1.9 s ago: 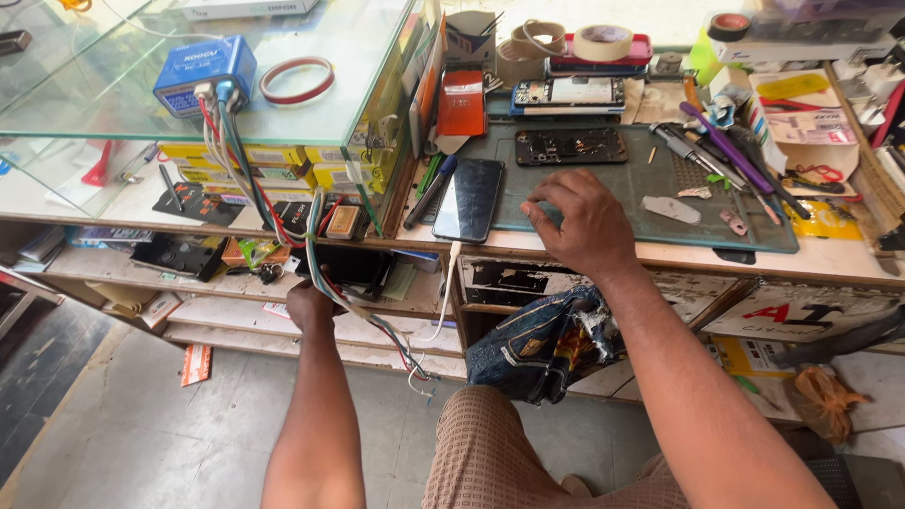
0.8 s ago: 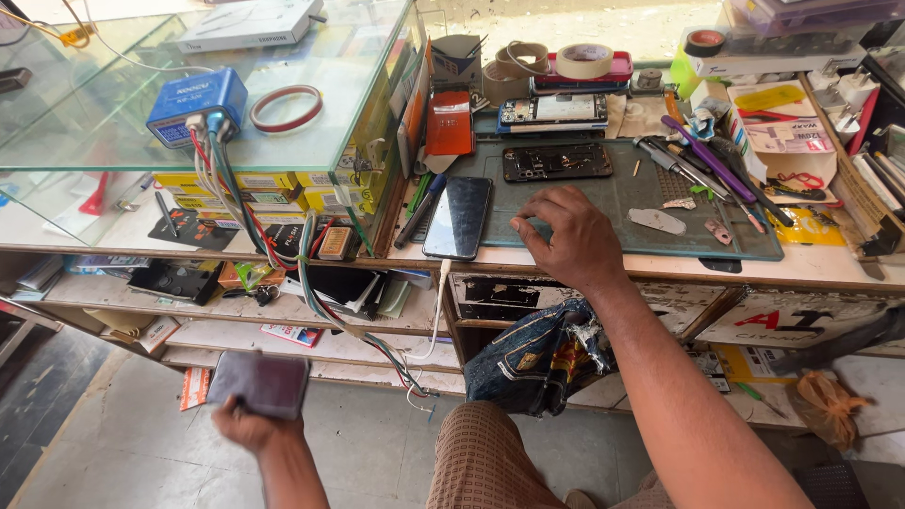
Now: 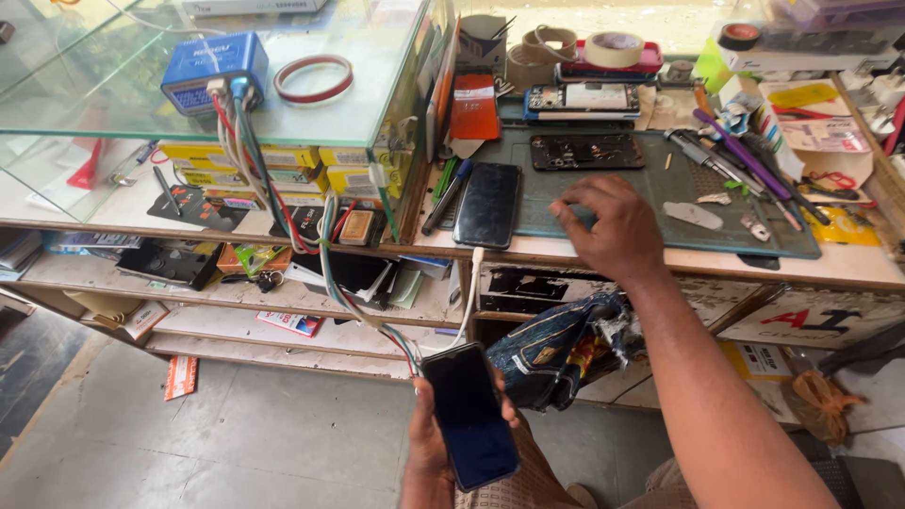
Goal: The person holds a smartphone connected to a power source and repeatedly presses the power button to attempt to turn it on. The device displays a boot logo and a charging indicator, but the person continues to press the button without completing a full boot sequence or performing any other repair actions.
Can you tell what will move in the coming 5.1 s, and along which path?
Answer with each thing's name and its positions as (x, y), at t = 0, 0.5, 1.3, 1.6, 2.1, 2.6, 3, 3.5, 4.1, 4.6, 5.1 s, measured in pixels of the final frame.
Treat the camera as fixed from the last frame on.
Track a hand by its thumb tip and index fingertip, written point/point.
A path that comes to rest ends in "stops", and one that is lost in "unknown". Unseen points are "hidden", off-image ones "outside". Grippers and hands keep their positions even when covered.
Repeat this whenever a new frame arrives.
black smartphone with blue lock screen: (470, 414) (460, 423) (460, 421) (460, 419) (465, 418) (460, 418) (433, 410) (356, 400) (285, 372) (337, 278) (344, 275)
left hand: (410, 384)/(484, 362) (402, 379)/(493, 367) (400, 378)/(491, 368) (399, 378)/(493, 367) (405, 375)/(493, 361) (416, 383)/(484, 359) (375, 387)/(443, 350) (301, 398)/(338, 356) (267, 364)/(276, 351) (300, 258)/(310, 250) (314, 263)/(325, 259)

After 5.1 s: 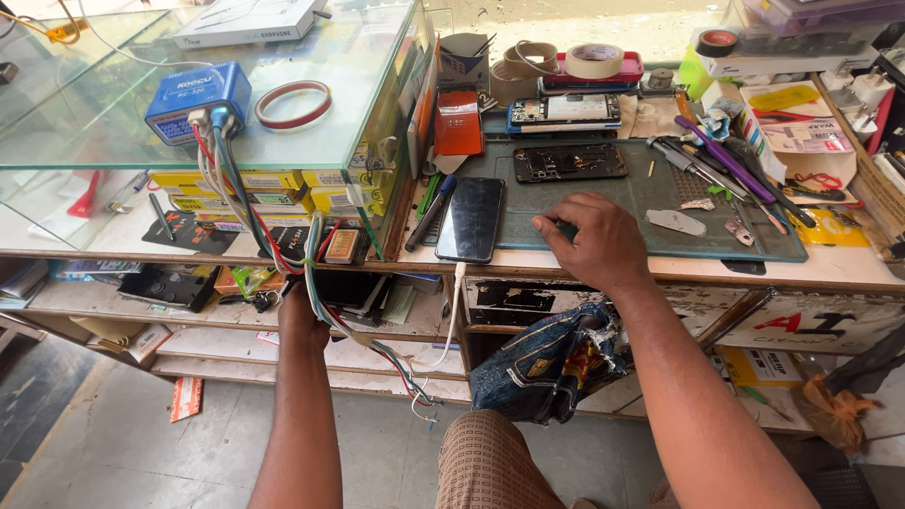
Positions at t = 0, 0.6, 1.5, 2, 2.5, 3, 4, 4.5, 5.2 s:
left hand: (306, 278)/(317, 274) (316, 282)/(306, 283) (320, 290)/(304, 290) (298, 340)/(284, 336) (485, 345)/(488, 345) (489, 243)/(434, 222) (519, 235)/(438, 212) (517, 221)/(438, 198) (517, 235)/(443, 198)
right hand: (537, 221)/(552, 226) (538, 222)/(554, 225) (542, 220)/(557, 225) (543, 216)/(557, 221) (592, 206)/(579, 209) (592, 204)/(579, 208) (583, 208)/(568, 211) stops

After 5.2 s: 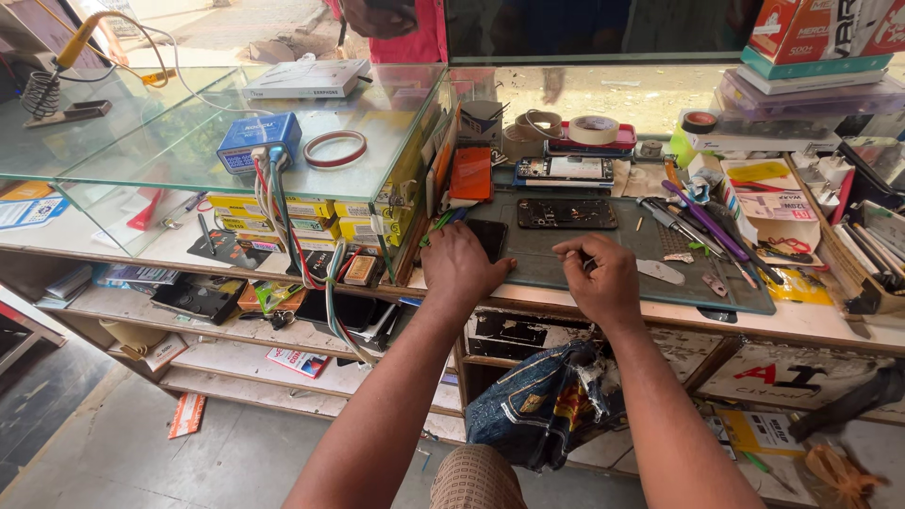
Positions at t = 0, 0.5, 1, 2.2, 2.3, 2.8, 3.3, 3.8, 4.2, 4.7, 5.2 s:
dark smartphone with gray metal edges: hidden (422, 104) (422, 104) (422, 104) (422, 104) (422, 104) (405, 103) (406, 85) (488, 173) (684, 451) (696, 460)
left hand: (513, 266)/(453, 230) (510, 265)/(453, 234) (512, 269)/(451, 233) (503, 256)/(458, 248) (497, 241)/(454, 242) (392, 122)/(376, 90) (387, 117)/(382, 104) (384, 92)/(384, 77) (486, 183)/(498, 174) (660, 460)/(655, 439) (673, 470)/(670, 446)
right hand: (569, 250)/(559, 251) (570, 251)/(559, 252) (571, 252)/(558, 251) (570, 254)/(559, 253) (569, 255)/(558, 254) (570, 254)/(558, 253) (571, 256)/(560, 253) (570, 258)/(559, 256) (592, 258)/(629, 213) (714, 465)/(711, 431) (707, 471)/(714, 449)

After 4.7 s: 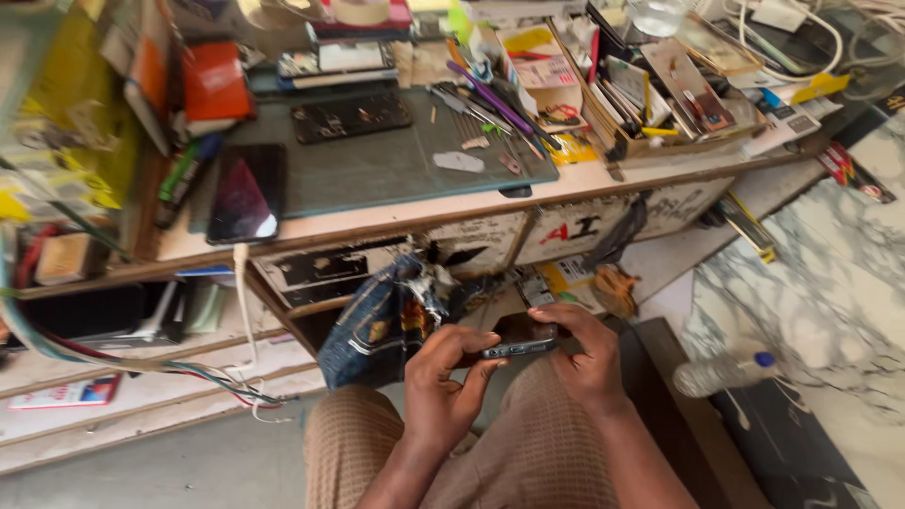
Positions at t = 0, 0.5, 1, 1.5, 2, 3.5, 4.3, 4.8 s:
dark smartphone with gray metal edges: (520, 336) (533, 339) (531, 337) (444, 261) outside hidden hidden hidden
left hand: (501, 356)/(493, 339) (514, 358)/(508, 338) (515, 354)/(509, 335) (405, 276)/(403, 247) outside (367, 389)/(365, 381) (301, 408)/(307, 401) (316, 399)/(321, 394)
right hand: (547, 336)/(539, 310) (544, 342)/(545, 322) (547, 344)/(551, 321) (523, 338)/(525, 307) (526, 343)/(523, 330) (411, 346)/(405, 336) (339, 208)/(357, 211) (498, 153)/(482, 141)

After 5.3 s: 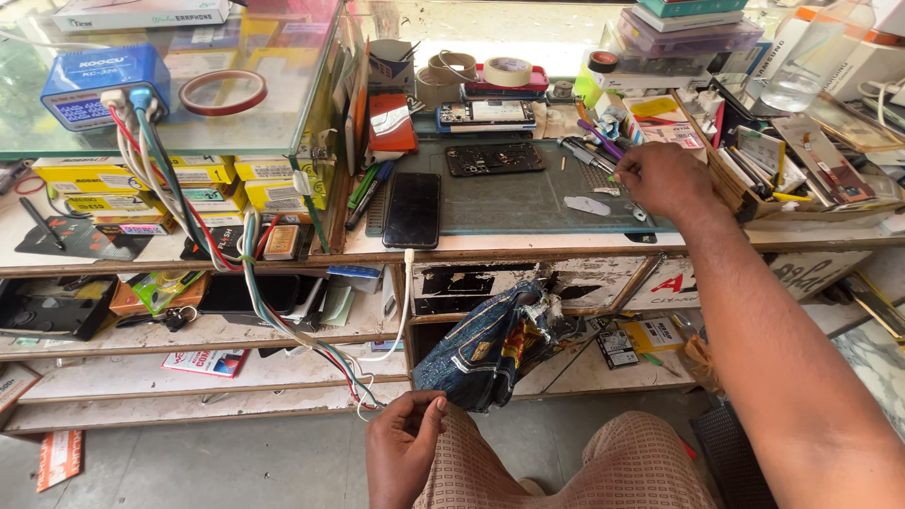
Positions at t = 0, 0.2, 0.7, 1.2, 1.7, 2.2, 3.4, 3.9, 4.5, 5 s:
left hand: (441, 401)/(440, 398) (446, 402)/(445, 399) (459, 407)/(456, 405) (462, 412)/(460, 406) (463, 415)/(460, 407) (460, 413)/(458, 406) (466, 414)/(463, 412) (473, 418)/(470, 411) (483, 429)/(476, 424) (482, 432)/(478, 419)
right hand: (621, 181)/(622, 178) (631, 203)/(640, 199) (616, 197)/(609, 187) (616, 191)/(617, 189) (622, 194)/(610, 181) (615, 199)/(606, 194) (596, 204)/(601, 201) (521, 192)/(540, 201) (526, 196)/(544, 206) (526, 196)/(544, 207)

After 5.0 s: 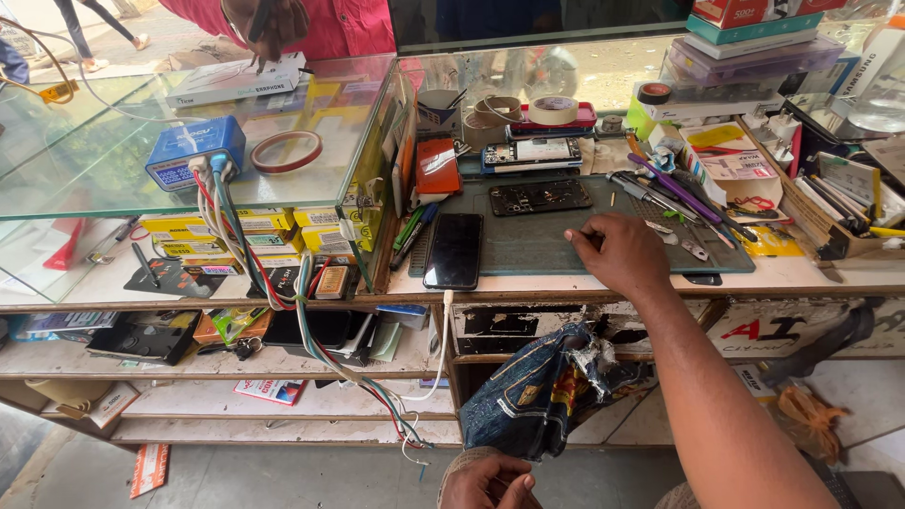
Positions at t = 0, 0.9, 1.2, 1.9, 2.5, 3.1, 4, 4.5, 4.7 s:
left hand: (525, 482)/(521, 467) (530, 486)/(526, 471) (537, 487)/(508, 438) (472, 474)/(482, 406) (475, 471)/(485, 411) (481, 467)/(488, 412) (486, 471)/(499, 416) (488, 478)/(500, 419) (487, 480)/(499, 421)

